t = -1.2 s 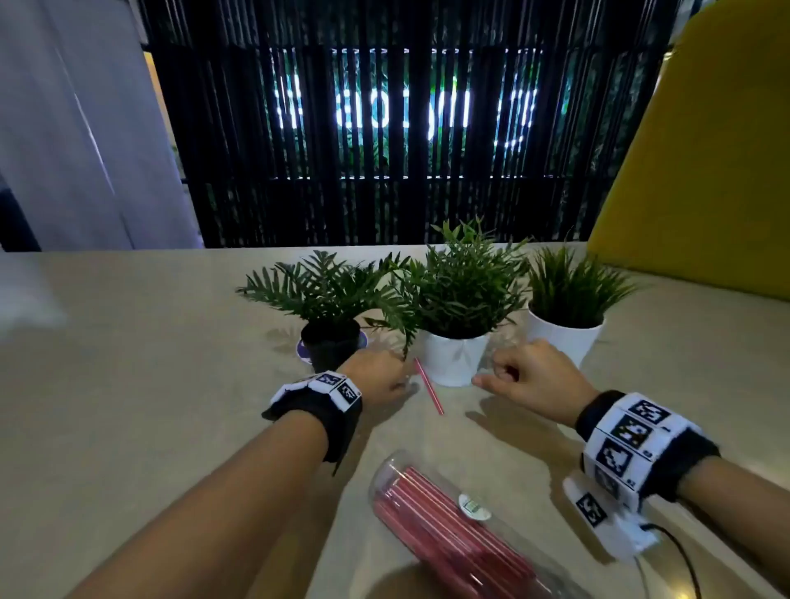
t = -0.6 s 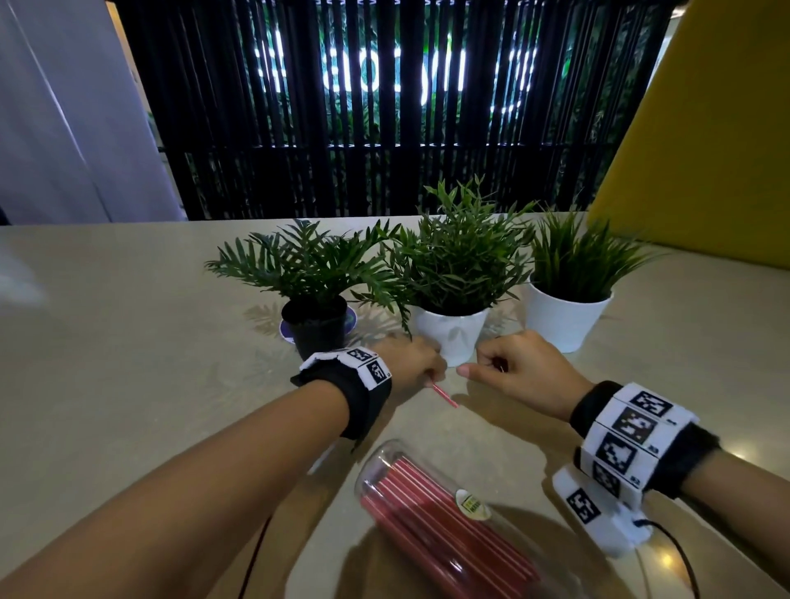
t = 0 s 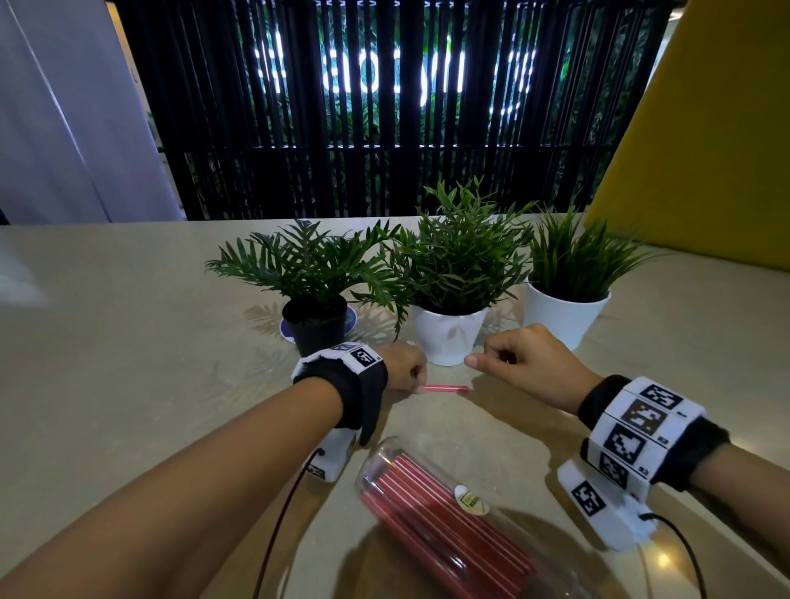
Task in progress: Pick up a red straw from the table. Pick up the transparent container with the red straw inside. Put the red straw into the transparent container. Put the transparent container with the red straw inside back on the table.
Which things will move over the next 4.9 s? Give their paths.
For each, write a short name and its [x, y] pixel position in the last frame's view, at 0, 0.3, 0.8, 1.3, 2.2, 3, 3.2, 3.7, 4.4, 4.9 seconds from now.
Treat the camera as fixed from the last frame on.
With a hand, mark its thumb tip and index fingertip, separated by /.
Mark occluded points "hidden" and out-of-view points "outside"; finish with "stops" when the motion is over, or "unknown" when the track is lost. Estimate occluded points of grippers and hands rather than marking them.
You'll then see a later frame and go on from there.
red straw: [441, 388] [442, 368] [473, 320] [512, 299] [526, 295] [548, 221] [572, 140] [434, 193] hidden hidden
transparent container of red straws: [459, 526] [459, 526] [459, 526] [459, 526] [485, 537] [435, 444] [446, 417] [427, 385] [421, 373] [425, 371]
left hand: [423, 387]/[420, 384] [424, 374]/[419, 375] [452, 329]/[436, 348] [479, 407]/[474, 399] [439, 558]/[471, 475] [448, 471]/[451, 363] [479, 481]/[463, 360] [459, 422]/[433, 319] [451, 408]/[425, 310] [451, 397]/[423, 303]
right hand: [466, 356]/[509, 373] [464, 356]/[510, 373] [450, 327]/[446, 347] [501, 285]/[487, 302] [515, 276]/[510, 293] [534, 211]/[536, 233] [564, 103]/[563, 128] [419, 182]/[430, 176] [485, 101]/[493, 136] [428, 384]/[436, 327]

